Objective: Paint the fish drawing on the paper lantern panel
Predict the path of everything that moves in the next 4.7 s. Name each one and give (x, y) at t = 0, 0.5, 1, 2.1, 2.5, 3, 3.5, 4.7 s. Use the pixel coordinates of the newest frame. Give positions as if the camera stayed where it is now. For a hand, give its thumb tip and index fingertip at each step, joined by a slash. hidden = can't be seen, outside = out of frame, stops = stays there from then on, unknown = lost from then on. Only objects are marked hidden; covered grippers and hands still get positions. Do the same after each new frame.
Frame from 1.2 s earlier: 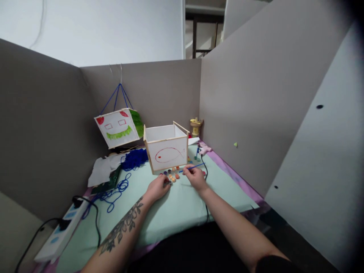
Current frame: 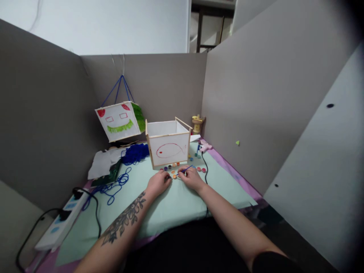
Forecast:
thin blue paintbrush: (185, 171) (184, 171) (185, 173) (185, 170) (186, 170) (192, 170) (203, 162) (181, 148)
left hand: (170, 179)/(170, 178) (170, 180)/(169, 178) (170, 180)/(170, 179) (170, 181)/(169, 179) (170, 181)/(169, 179) (170, 179)/(170, 179) (155, 167)/(152, 166) (158, 168)/(156, 173)
right hand: (180, 173)/(178, 174) (180, 173)/(177, 174) (182, 175)/(178, 176) (181, 173)/(179, 174) (181, 172)/(179, 174) (186, 170)/(185, 172) (196, 162)/(195, 162) (176, 147)/(171, 145)

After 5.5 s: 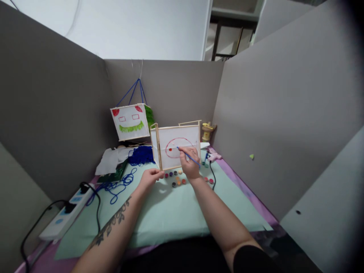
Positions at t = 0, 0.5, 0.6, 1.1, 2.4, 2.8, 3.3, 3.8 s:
thin blue paintbrush: (188, 155) (188, 155) (188, 156) (188, 156) (190, 159) (191, 161) (190, 161) (195, 159)
right hand: (183, 152)/(178, 149) (183, 153)/(178, 149) (183, 153)/(178, 151) (183, 153)/(178, 150) (184, 157)/(179, 156) (185, 159)/(179, 159) (185, 160)/(179, 161) (189, 157)/(185, 156)

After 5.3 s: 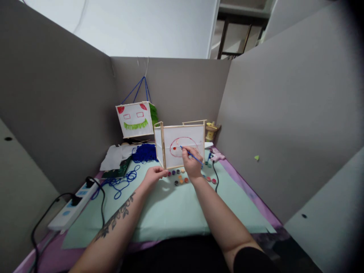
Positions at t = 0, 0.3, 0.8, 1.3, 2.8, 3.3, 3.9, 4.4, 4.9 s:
thin blue paintbrush: (191, 155) (191, 156) (191, 157) (191, 159) (190, 162) (190, 163) (198, 166) (194, 165) (190, 164)
right hand: (185, 150)/(182, 148) (185, 151)/(182, 149) (185, 153)/(182, 152) (185, 155)/(181, 155) (185, 158)/(180, 155) (185, 159)/(180, 157) (191, 161)/(186, 161) (188, 158)/(185, 157) (184, 159)/(180, 158)

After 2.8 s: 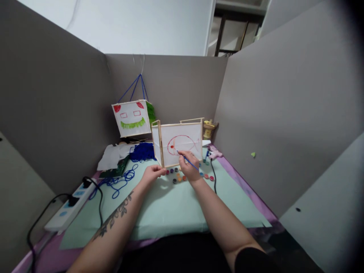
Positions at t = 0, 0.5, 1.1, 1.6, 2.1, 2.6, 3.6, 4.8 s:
thin blue paintbrush: (188, 160) (188, 161) (196, 164) (191, 163) (187, 162) (188, 163) (186, 168) (184, 169)
right hand: (182, 156)/(178, 153) (182, 157)/(177, 155) (188, 159)/(183, 159) (186, 157)/(182, 155) (181, 157)/(178, 156) (182, 158)/(178, 158) (183, 172)/(180, 174) (181, 175)/(179, 176)

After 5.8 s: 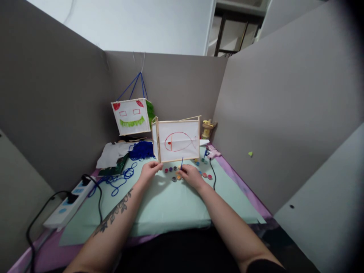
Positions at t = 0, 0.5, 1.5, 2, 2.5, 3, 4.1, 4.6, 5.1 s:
thin blue paintbrush: (181, 165) (182, 166) (185, 166) (200, 163) (193, 151) (190, 150) (190, 151) (190, 152) (190, 154)
right hand: (178, 171)/(181, 175) (179, 171)/(179, 173) (184, 170)/(180, 168) (191, 164)/(189, 163) (186, 146)/(186, 146) (184, 145)/(184, 145) (183, 147)/(183, 147) (184, 149)/(183, 149) (183, 150)/(182, 151)

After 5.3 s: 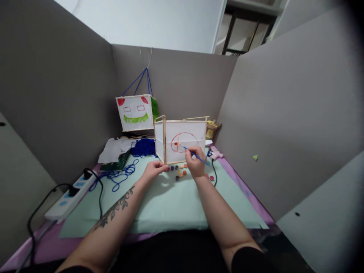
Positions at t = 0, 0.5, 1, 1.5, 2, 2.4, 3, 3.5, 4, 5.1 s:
thin blue paintbrush: (196, 155) (195, 156) (193, 158) (196, 161) (191, 161) (193, 161) (192, 163) (194, 163) (205, 160) (187, 168)
right hand: (188, 151)/(187, 151) (187, 152)/(186, 152) (186, 154)/(185, 155) (188, 156)/(186, 154) (185, 156)/(183, 154) (186, 156)/(184, 154) (187, 158)/(183, 157) (188, 158)/(184, 158) (195, 154)/(192, 153) (185, 171)/(182, 172)

